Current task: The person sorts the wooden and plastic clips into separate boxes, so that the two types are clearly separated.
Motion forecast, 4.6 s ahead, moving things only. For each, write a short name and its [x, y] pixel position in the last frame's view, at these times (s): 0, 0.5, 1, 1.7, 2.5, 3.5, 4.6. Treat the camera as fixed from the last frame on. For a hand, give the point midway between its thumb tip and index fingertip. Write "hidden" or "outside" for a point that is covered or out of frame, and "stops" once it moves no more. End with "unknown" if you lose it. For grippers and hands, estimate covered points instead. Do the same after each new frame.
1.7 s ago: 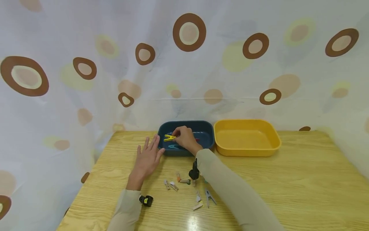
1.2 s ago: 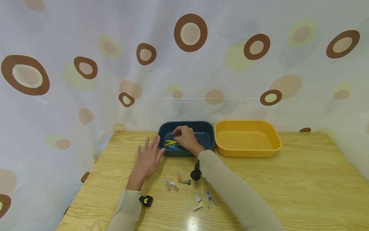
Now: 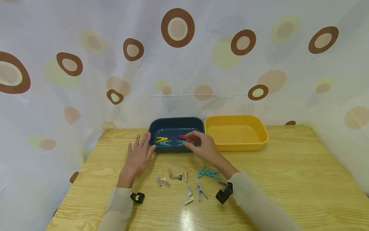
gray plastic clothespin: [222, 184] [222, 184] [222, 184] [222, 184] [228, 186] [217, 176] [194, 152]
right hand: [189, 140] [206, 152] [219, 165] [229, 181] [230, 183] [222, 174] [201, 153]

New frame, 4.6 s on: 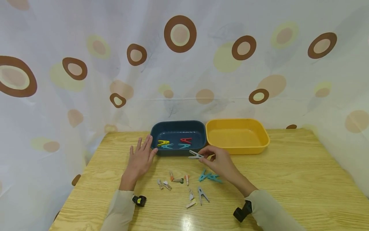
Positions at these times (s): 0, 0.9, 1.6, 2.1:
gray plastic clothespin: [196, 155] [178, 141] [171, 134] [168, 133]
right hand: [202, 156] [185, 141] [178, 134] [175, 133]

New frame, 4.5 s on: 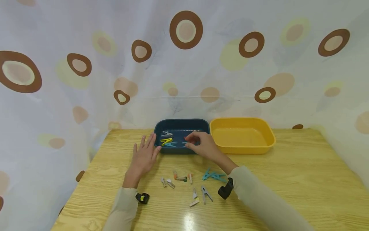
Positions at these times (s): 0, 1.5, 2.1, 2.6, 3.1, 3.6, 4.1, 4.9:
turquoise plastic clothespin: [217, 176] [217, 176] [219, 177] [218, 175] [209, 157] [201, 144] [189, 135] [180, 130]
right hand: [190, 142] [225, 172] [228, 176] [227, 174] [218, 158] [209, 145] [197, 136] [186, 131]

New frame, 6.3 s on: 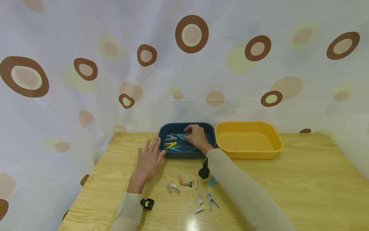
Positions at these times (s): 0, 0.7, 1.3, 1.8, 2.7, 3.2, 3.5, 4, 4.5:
turquoise plastic clothespin: [212, 182] [212, 182] [212, 182] [212, 182] [213, 181] [212, 181] [210, 181] [208, 174] [199, 160]
right hand: [188, 133] [198, 140] [211, 151] [217, 164] [220, 174] [220, 176] [219, 176] [217, 171] [209, 160]

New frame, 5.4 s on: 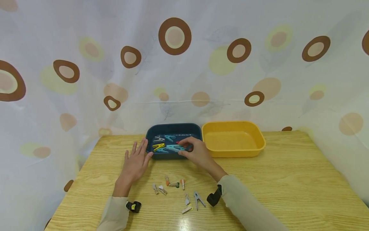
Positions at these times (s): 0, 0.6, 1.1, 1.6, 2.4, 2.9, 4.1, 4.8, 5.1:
turquoise plastic clothespin: [174, 148] [171, 141] [170, 140] [170, 141] [170, 144] stops
right hand: [183, 147] [180, 141] [179, 140] [177, 141] [178, 138] [184, 138] [206, 173] [201, 196] [201, 197]

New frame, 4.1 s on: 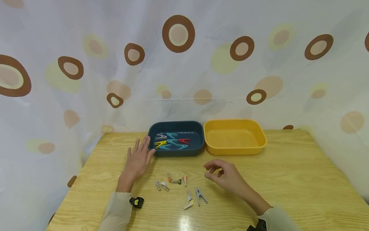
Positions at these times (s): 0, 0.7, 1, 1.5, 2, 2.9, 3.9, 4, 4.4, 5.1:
gray plastic clothespin: [200, 196] [200, 196] [200, 196] [201, 196] [202, 196] [202, 186] [197, 163] [197, 161] [194, 151] [190, 141]
right hand: [208, 169] [203, 192] [203, 193] [206, 191] [204, 197] [209, 186] [206, 163] [206, 161] [203, 152] [198, 142]

